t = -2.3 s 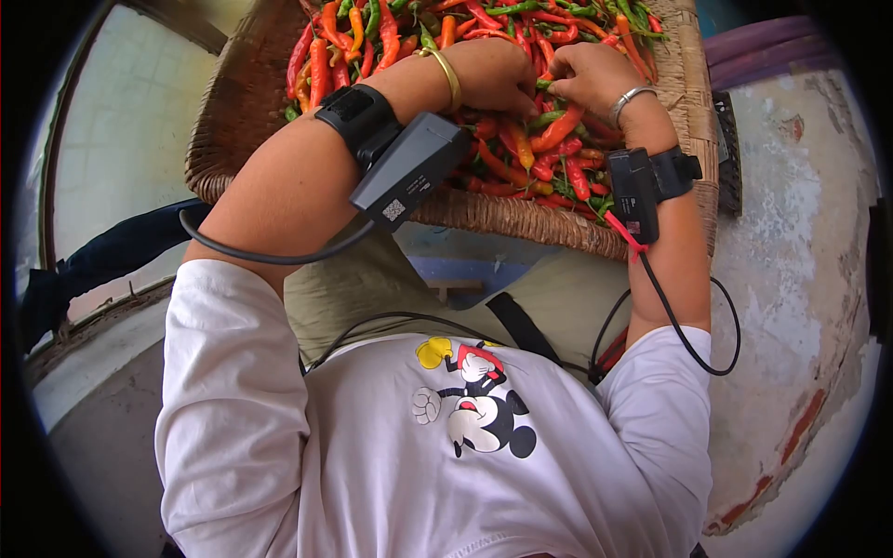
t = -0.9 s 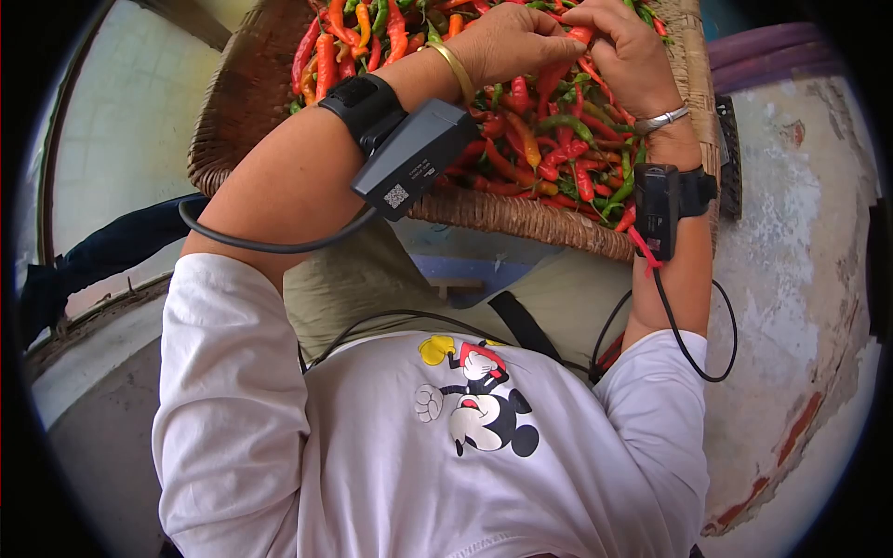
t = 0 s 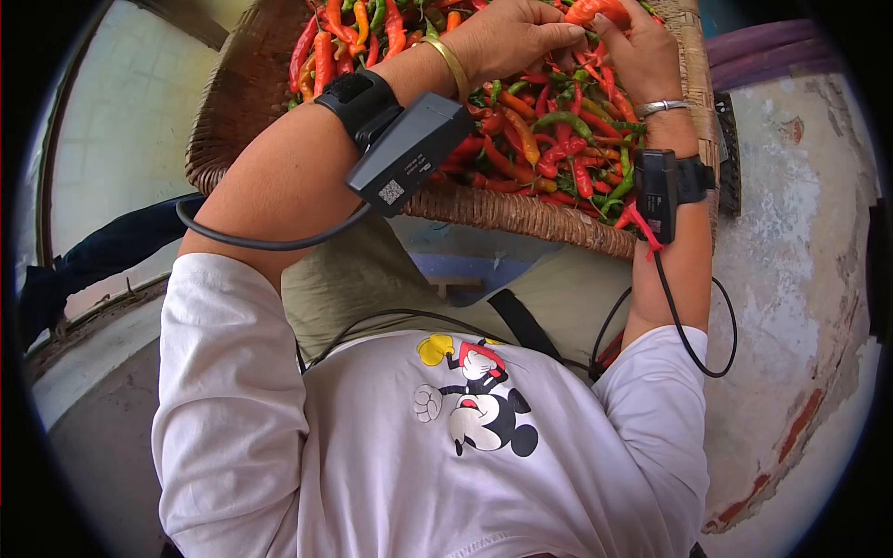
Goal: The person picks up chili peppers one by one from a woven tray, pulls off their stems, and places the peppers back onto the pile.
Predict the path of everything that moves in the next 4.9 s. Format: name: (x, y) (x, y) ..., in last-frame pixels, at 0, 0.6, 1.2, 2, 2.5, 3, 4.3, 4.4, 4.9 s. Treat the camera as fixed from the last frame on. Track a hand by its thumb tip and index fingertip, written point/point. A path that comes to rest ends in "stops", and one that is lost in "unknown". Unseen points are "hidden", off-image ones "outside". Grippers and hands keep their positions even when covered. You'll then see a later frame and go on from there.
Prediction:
plump orange-red chili: (596, 11) (635, 17) outside outside outside outside hidden hidden hidden
long red chili: hidden (536, 36) (544, 32) (555, 26) (560, 26) (639, 11) hidden hidden hidden
left hand: (584, 31)/(572, 60) outside/(542, 9) (571, 6)/(564, 36) outside/(566, 14) outside (560, 32)/(558, 46) (543, 44)/(545, 27) (547, 50)/(548, 37) (551, 43)/(537, 34)
right hand: (609, 12)/outside (635, 10)/(626, 24) (638, 14)/(623, 22) (569, 26)/(557, 24) (567, 25)/(547, 29) (630, 4)/(611, 9) (576, 28)/(563, 24) (581, 25)/(568, 19) (585, 15)/(567, 8)

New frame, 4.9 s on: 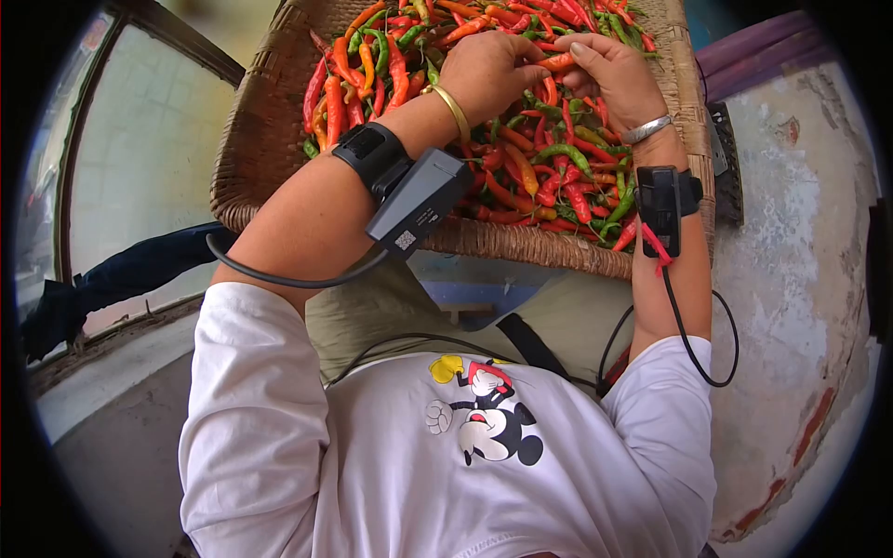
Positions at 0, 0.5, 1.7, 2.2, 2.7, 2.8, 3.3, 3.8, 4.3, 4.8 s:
small orange-red chili: (555, 61) (599, 70) hidden hidden hidden hidden hidden hidden hidden hidden
small yellow-orange chili: hidden hidden hidden hidden hidden hidden (564, 115) (580, 85) (592, 83) hidden
left hand: (542, 78)/(529, 70) (538, 71)/(524, 59) (514, 173)/(528, 170) (566, 133)/(557, 116) (579, 107)/(565, 114) (573, 118)/(558, 119) (550, 123)/(546, 116) (568, 107)/(559, 96) (581, 119)/(570, 114) (547, 126)/(538, 118)
right hand: (571, 48)/(555, 42) (618, 38)/(600, 50) (577, 150)/(579, 140) (583, 63)/(591, 80) (581, 54)/(573, 66) (585, 52)/(577, 63) (565, 130)/(576, 120) (593, 58)/(593, 64) (599, 54)/(587, 56) (576, 83)/(569, 77)

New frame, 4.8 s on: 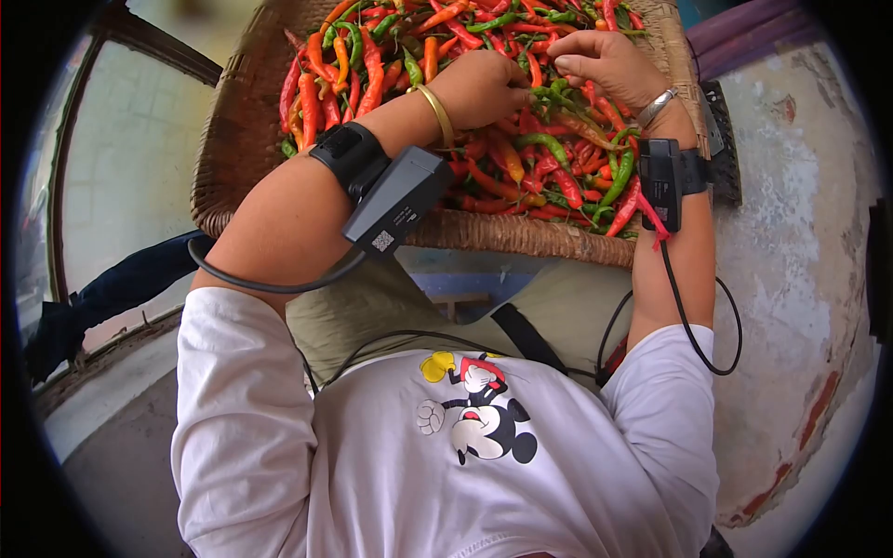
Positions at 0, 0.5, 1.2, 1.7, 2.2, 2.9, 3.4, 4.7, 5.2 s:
slim green chili: (547, 95) (564, 31) (620, 19) (620, 19) (620, 19) hidden hidden hidden hidden
olive-orange chili: hidden hidden hidden hidden (558, 82) (588, 26) (600, 38) hidden hidden
curved orange chili: hidden hidden hidden hidden hidden hidden hidden (577, 51) (579, 29)
left hand: (530, 109)/(521, 101) (549, 76)/(536, 87) (542, 94)/(539, 82) (536, 97)/(535, 84) (541, 95)/(535, 78) outside/(529, 37) (535, 33)/(531, 63) outside/(514, 26) (528, 30)/(530, 45)
right hand: (559, 63)/(552, 58) (554, 39)/(545, 45) (587, 61)/(590, 65) (571, 112)/(580, 110) (569, 84)/(575, 93) (592, 28)/(565, 29) (560, 108)/(553, 88) (569, 26)/(550, 35) (606, 18)/(585, 20)

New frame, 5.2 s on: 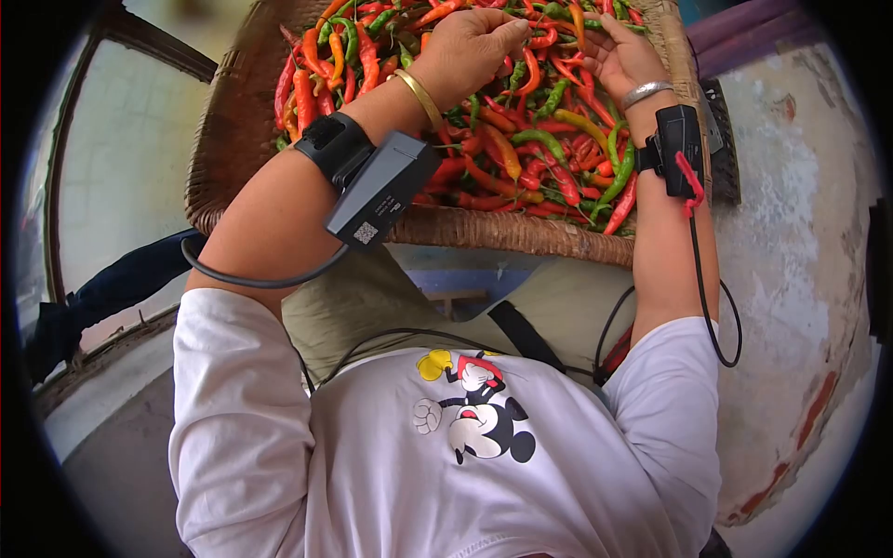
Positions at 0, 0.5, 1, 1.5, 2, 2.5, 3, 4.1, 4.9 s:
curved orange chili: (578, 25) (544, 23) (547, 43) hidden hidden hidden hidden hidden hidden
short wrinkled green chili: (554, 98) (554, 98) (554, 98) (554, 98) (551, 101) (550, 55) (557, 29) hidden hidden
left hand: (526, 25)/(528, 40) (529, 53)/(512, 39) (547, 28)/(547, 9) (516, 11)/(520, 15) (525, 48)/(526, 46) (525, 52)/(524, 45) (551, 68)/(541, 78) (533, 71)/(532, 62) (536, 44)/(533, 43)
right hand: (605, 14)/(584, 16) outside/(562, 20) (576, 15)/(560, 17) (625, 10)/(609, 8) (571, 105)/(551, 92) (571, 72)/(565, 62) (555, 24)/(549, 39) (562, 116)/(563, 98) (559, 67)/(549, 61)

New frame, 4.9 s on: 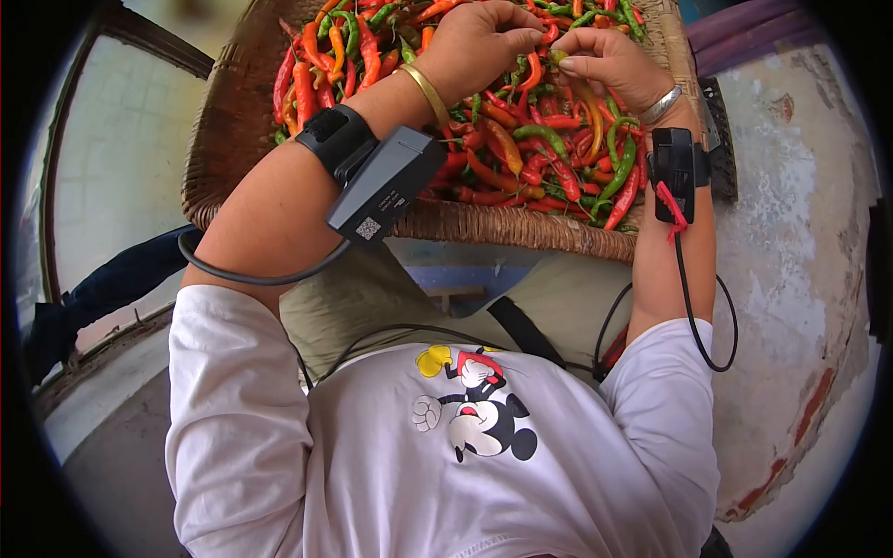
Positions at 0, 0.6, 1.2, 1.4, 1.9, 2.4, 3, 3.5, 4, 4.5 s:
curved light green chili: (541, 133) (549, 139) (552, 44) (554, 47) (561, 30) hidden hidden hidden hidden hidden
smooth bright green chili: hidden hidden hidden hidden hidden (619, 168) (619, 168) (565, 73) (541, 79) hidden
left hand: (540, 40)/(537, 38) (532, 44)/(528, 39) (539, 32)/(525, 16) (545, 47)/(529, 50) (555, 85)/(539, 79) (532, 97)/(529, 93) (520, 95)/(514, 87) (521, 99)/(514, 92) (515, 72)/(508, 62) (542, 38)/(540, 19)
right hand: (563, 63)/(552, 57) (530, 128)/(541, 115) (560, 51)/(565, 54) (555, 26)/(553, 31) (569, 9)/(565, 12) (577, 93)/(585, 88) (611, 130)/(627, 107) (565, 89)/(570, 67) (546, 57)/(532, 49) (558, 45)/(542, 33)

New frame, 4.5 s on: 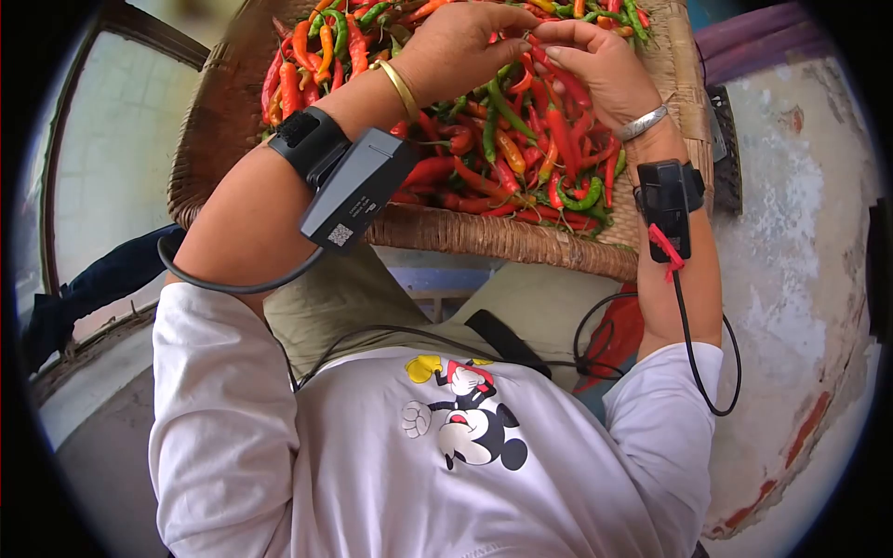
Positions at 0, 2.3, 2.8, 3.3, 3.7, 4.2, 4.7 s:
straight orange-red chili: hidden hidden hidden (533, 65) (566, 28) (566, 29) hidden

